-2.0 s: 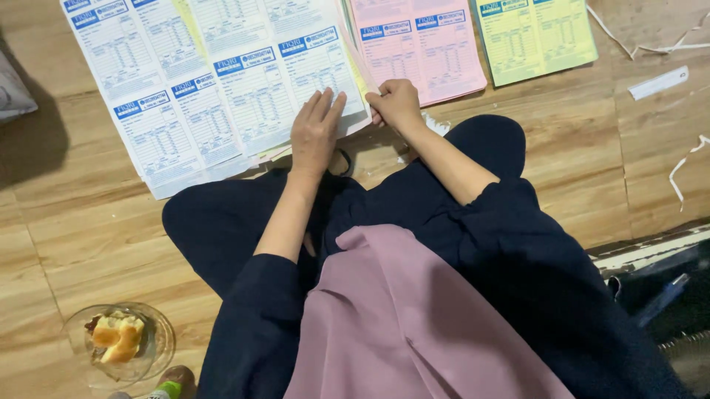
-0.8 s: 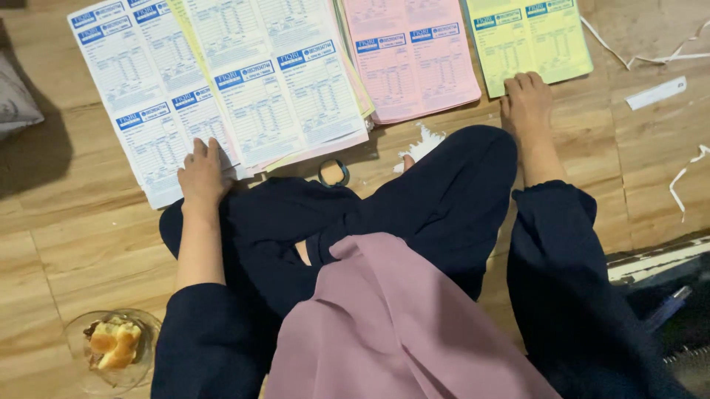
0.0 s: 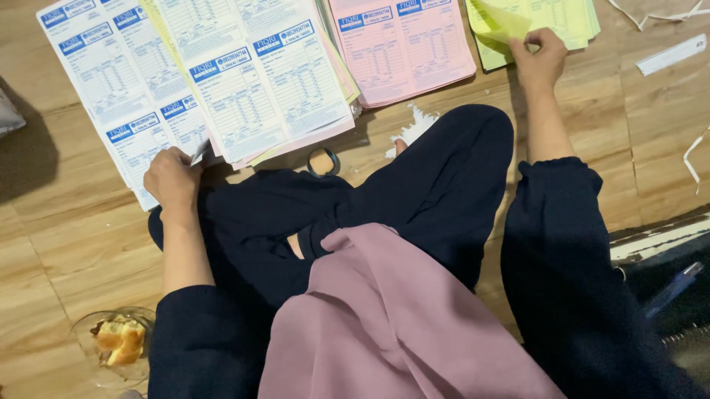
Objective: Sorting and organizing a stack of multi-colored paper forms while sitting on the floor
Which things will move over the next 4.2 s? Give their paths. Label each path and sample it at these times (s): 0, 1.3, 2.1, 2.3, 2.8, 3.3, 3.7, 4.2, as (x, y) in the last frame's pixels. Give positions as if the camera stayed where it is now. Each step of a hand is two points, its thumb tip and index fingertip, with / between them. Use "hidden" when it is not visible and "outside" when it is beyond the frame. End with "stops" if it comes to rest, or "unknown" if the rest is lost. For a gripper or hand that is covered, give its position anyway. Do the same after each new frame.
yellow form sheet: (528, 18) hidden (398, 37) (412, 29) (444, 7) (349, 39) (266, 66) hidden
pink form sheet: (401, 40) (401, 40) (358, 104) (363, 74) (382, 41) (247, 94) hidden hidden
white form sheet with blue print: (135, 100) (135, 97) (135, 107) (138, 105) (141, 107) (102, 109) (120, 70) (279, 54)
left hand: (196, 167)/(188, 166) (190, 172)/(184, 173) (195, 172)/(185, 179) (198, 173)/(183, 181) (192, 169)/(179, 181) (97, 175)/(100, 170) (158, 132)/(135, 102) (308, 127)/(320, 117)

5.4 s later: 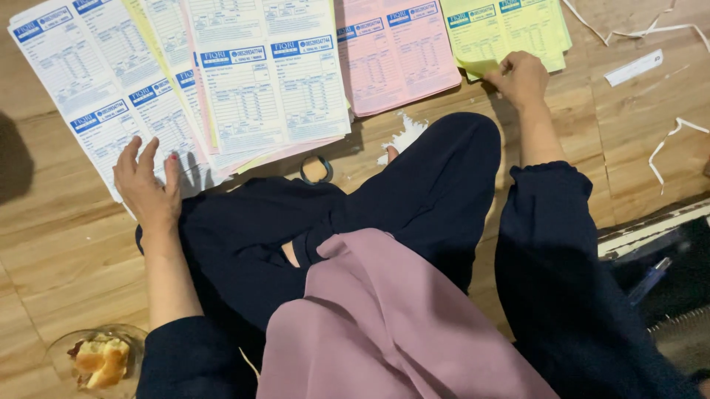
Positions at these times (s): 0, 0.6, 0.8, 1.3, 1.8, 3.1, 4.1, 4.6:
yellow form sheet: (506, 27) (505, 37) (500, 32) (390, 50) (393, 61) (401, 35) (284, 64) (254, 80)
pink form sheet: (393, 47) (393, 47) (393, 47) hidden hidden (379, 66) (342, 70) (320, 72)
white form sheet with blue print: (117, 98) (117, 98) (117, 98) (118, 105) (128, 116) (122, 112) (112, 113) (170, 65)
left hand: (170, 155)/(155, 141) (188, 171)/(160, 146) (216, 194)/(164, 149) (193, 180)/(185, 185) (177, 182)/(183, 173) (185, 173)/(182, 169) (130, 161)/(122, 180) (173, 96)/(179, 73)
right hand: (485, 74)/(502, 74) (517, 55)/(528, 41) (518, 13)/(517, 25) (373, 107)/(350, 92) (372, 104)/(375, 101) (388, 64)/(403, 67) (219, 48)/(219, 47) (232, 152)/(222, 128)

